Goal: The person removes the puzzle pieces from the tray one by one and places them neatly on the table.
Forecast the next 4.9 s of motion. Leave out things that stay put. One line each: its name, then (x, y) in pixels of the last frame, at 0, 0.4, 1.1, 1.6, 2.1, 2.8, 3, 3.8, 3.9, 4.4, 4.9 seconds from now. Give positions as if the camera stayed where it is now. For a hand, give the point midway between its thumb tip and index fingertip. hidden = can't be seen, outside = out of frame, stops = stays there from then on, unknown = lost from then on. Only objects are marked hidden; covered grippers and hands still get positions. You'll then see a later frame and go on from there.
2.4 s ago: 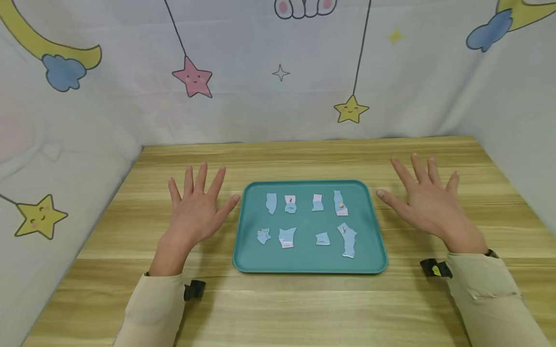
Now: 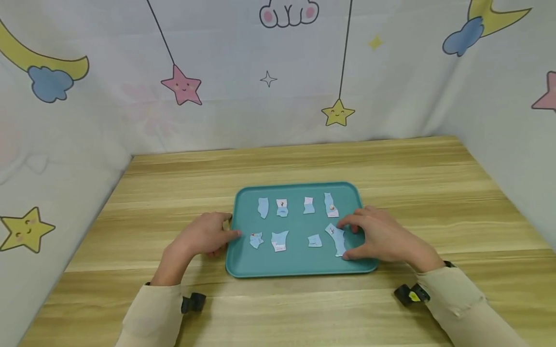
long light blue puzzle piece: (337, 239) (339, 235) (357, 217) (373, 207) (378, 202) (376, 196) stops
right hand: (335, 242) (337, 238) (353, 219) (368, 209) (372, 204) (369, 197) (368, 196) (367, 194) (367, 194) (365, 191) (339, 208)

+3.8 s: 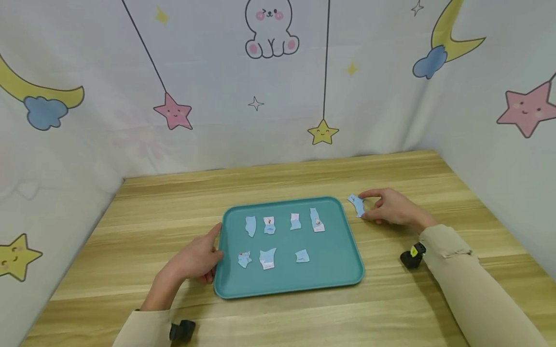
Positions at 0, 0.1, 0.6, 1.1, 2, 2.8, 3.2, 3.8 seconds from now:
right hand: (354, 206) (354, 206) (352, 204) (327, 220) (303, 254) (303, 257) (303, 256) (309, 248)

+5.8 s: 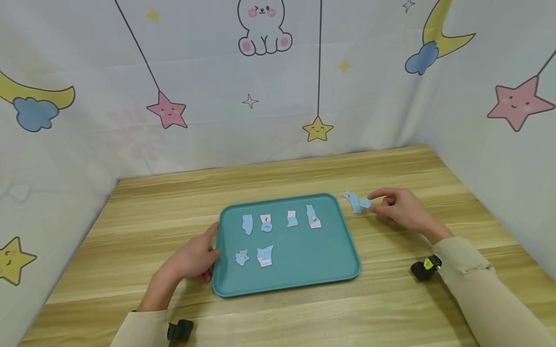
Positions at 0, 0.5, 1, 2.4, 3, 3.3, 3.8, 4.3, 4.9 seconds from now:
small square blue puzzle piece: (365, 203) (373, 199) stops
right hand: (362, 203) (369, 198) (372, 198) (370, 196) (347, 193) (328, 201) (300, 220) (281, 244) (270, 254)

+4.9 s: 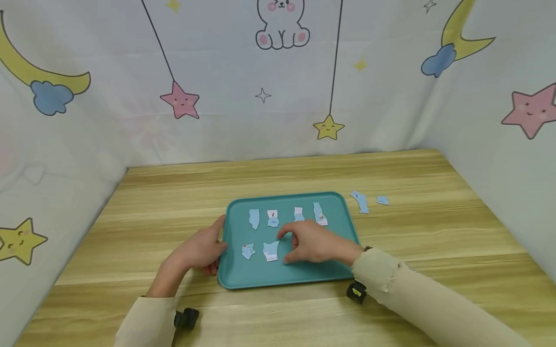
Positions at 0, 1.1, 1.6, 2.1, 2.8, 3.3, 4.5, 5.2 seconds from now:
wide blue puzzle piece with white edge: (271, 252) (271, 252) (269, 253) (279, 247) (303, 235) (311, 230) (347, 214) (360, 211)
right hand: (276, 249) (269, 252) (268, 252) (279, 246) (303, 235) (311, 229) (346, 215) (358, 213)

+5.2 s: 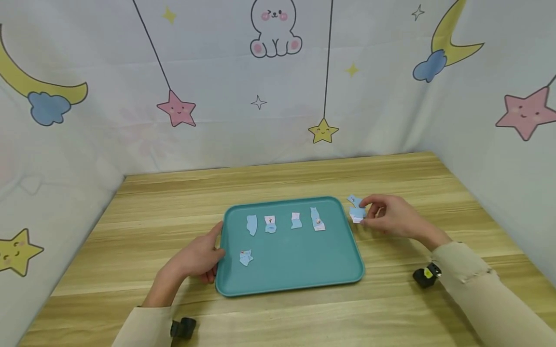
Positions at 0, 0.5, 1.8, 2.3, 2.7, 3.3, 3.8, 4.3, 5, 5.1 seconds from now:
wide blue puzzle piece with white edge: (357, 215) (368, 216) (398, 204) stops
right hand: (355, 216) (366, 216) (392, 204) (392, 204) (392, 202) (360, 192) (323, 206) (285, 224) (252, 246) (249, 248)

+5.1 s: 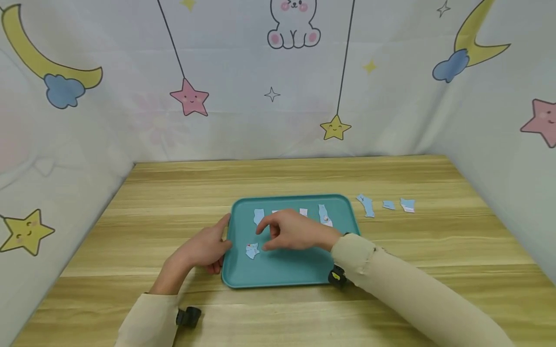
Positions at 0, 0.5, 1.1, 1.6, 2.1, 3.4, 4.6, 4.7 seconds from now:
small jagged blue puzzle piece: (252, 251) (252, 251) (251, 250) (252, 250) (257, 245) (302, 228) (347, 215) (352, 214)
right hand: (256, 241) (253, 245) (251, 248) (252, 247) (258, 242) (303, 227) (346, 216) (351, 215)

